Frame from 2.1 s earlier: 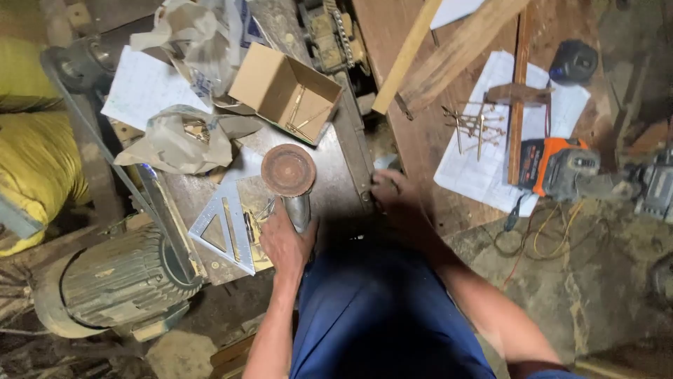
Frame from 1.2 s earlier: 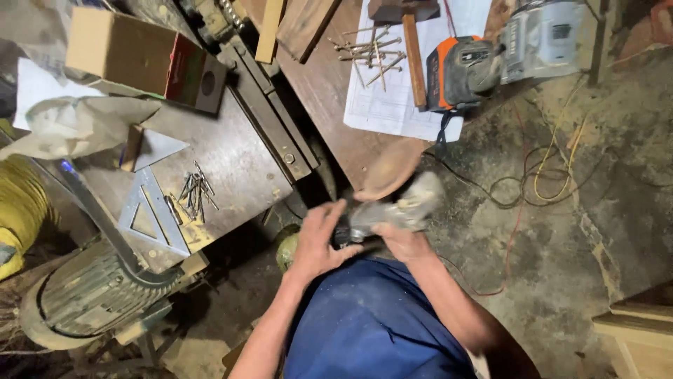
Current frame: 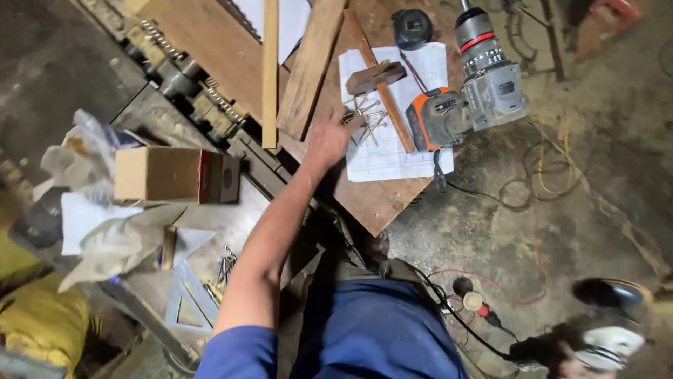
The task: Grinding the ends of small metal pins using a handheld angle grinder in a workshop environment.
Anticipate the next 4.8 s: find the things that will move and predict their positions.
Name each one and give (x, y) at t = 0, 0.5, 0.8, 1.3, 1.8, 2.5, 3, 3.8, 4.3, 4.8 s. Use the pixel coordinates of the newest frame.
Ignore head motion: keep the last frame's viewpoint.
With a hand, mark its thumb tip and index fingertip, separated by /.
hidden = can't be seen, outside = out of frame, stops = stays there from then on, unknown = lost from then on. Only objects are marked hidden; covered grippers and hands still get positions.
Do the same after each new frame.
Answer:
silver angle grinder with orange disc: (544, 297) (502, 328) (456, 284) (435, 268) (410, 261) (398, 248) (397, 249) (399, 251) (405, 258) (396, 253)
long metal pin with head: hidden hidden (368, 205) (360, 220) stops
left hand: (344, 129)/(361, 119) (361, 157)/(368, 160) (354, 209)/(356, 211) (342, 229)/(354, 219) (344, 226)/(354, 214) (351, 223)/(344, 226) (353, 221)/(347, 223) (352, 222)/(352, 221) (347, 221)/(347, 219) (353, 221)/(344, 223)

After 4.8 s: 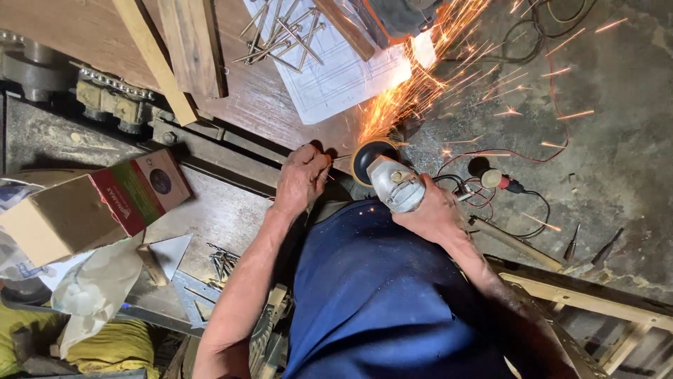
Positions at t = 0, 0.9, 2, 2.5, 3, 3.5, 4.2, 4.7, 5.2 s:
silver angle grinder with orange disc: (393, 182) (407, 184) (397, 183) (398, 183) (399, 183) (411, 182) (394, 183) stops
right hand: (391, 214)/(414, 185) (402, 214)/(427, 193) (395, 212)/(417, 188) (396, 213)/(418, 189) (397, 214)/(418, 188) (405, 213)/(429, 189) (391, 213)/(415, 187) stops

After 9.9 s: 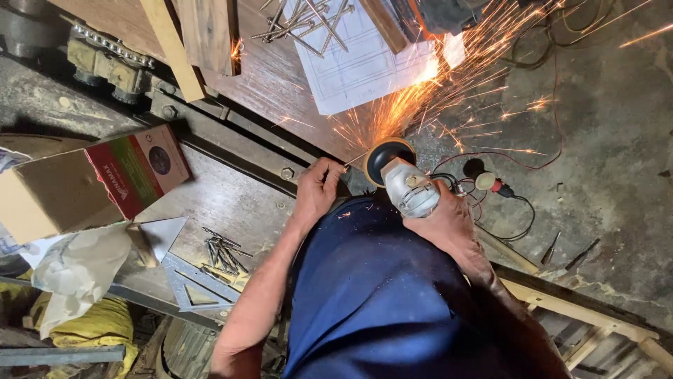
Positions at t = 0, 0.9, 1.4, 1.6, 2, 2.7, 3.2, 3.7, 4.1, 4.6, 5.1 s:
silver angle grinder with orange disc: (408, 186) (409, 184) (466, 177) (464, 177) (458, 174) (456, 169) (447, 182) (414, 182) (409, 181) (406, 181) (457, 166)
long metal pin with head: (354, 160) (353, 158) (349, 197) (347, 196) (317, 200) (339, 163) (358, 156) (354, 156) (352, 158) (348, 161) (326, 156)
left hand: (340, 165)/(341, 173) (335, 160)/(337, 177) (331, 180)/(327, 202) (326, 192)/(322, 208) (295, 198)/(304, 195) (317, 169)/(317, 172) (344, 163)/(336, 175) (342, 164)/(334, 175) (343, 164)/(340, 171) (342, 162)/(340, 173) (306, 171)/(311, 182)
right hand: (405, 216)/(428, 191) (408, 212)/(430, 195) (443, 218)/(448, 202) (444, 219)/(446, 200) (446, 209)/(459, 177) (432, 209)/(453, 174) (439, 196)/(453, 192) (407, 207)/(426, 190) (399, 209)/(421, 190) (401, 213)/(426, 187) (345, 149)/(349, 158)

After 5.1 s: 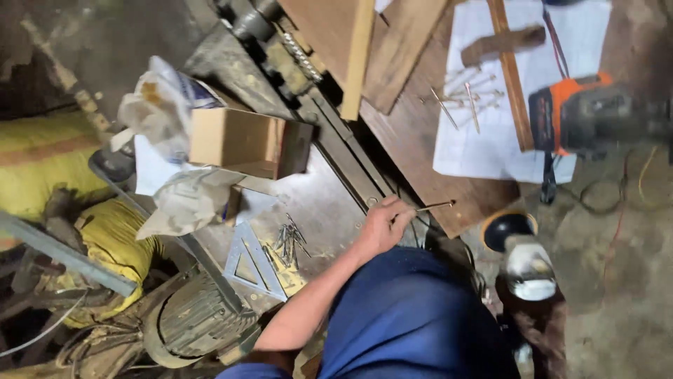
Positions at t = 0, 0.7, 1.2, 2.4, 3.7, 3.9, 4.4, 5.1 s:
silver angle grinder with orange disc: (526, 265) (526, 268) (527, 286) (516, 279) (478, 256) stops
long metal pin with head: hidden hidden hidden (448, 101) (433, 216) (432, 216) (434, 218) (437, 218)
left hand: (411, 209)/(408, 220) (241, 161)/(227, 157) (424, 107)/(430, 104) (430, 103)/(420, 110) (421, 219)/(413, 221) (421, 218)/(414, 219) (425, 220)/(423, 219) (428, 217)/(426, 221)
right hand: (427, 207)/(428, 217) (484, 265)/(502, 257) (496, 301)/(524, 295) (540, 298)/(532, 302) (464, 279)/(493, 277) (461, 279)/(487, 276) (461, 284)/(492, 272) (463, 284)/(491, 274)

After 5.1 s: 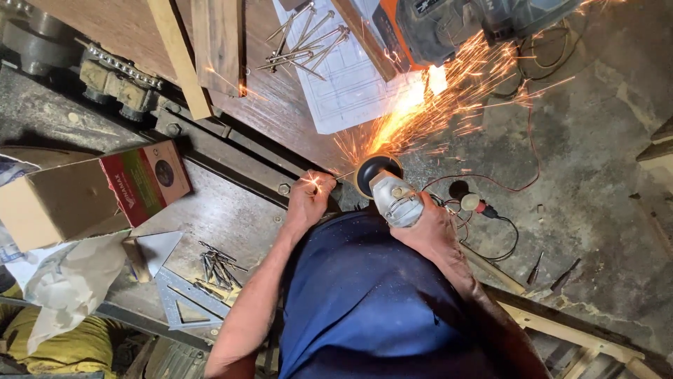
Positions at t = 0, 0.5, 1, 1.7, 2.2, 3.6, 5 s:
silver angle grinder with orange disc: (395, 198) (396, 198) (396, 199) (421, 197) (403, 199) (409, 200) (400, 198)
right hand: (392, 227)/(414, 205) (392, 227)/(413, 204) (391, 228)/(413, 202) (413, 225)/(439, 210) (401, 222)/(422, 210) stops

